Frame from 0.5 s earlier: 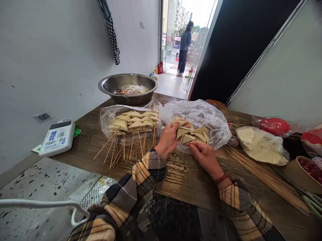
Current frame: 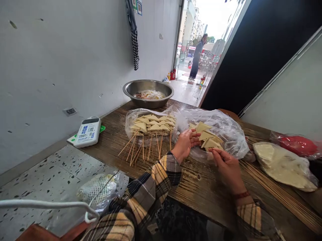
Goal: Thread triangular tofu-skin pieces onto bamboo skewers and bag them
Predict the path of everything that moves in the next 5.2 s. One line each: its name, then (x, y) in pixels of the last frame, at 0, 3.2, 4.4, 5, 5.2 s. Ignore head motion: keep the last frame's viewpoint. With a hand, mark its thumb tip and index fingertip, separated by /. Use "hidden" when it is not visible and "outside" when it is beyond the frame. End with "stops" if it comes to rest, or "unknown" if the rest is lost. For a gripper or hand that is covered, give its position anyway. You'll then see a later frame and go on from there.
left hand: (192, 131)/(195, 131) (202, 134)/(205, 135) (195, 132)/(196, 130) (213, 155)/(213, 159) (215, 160)/(214, 164)

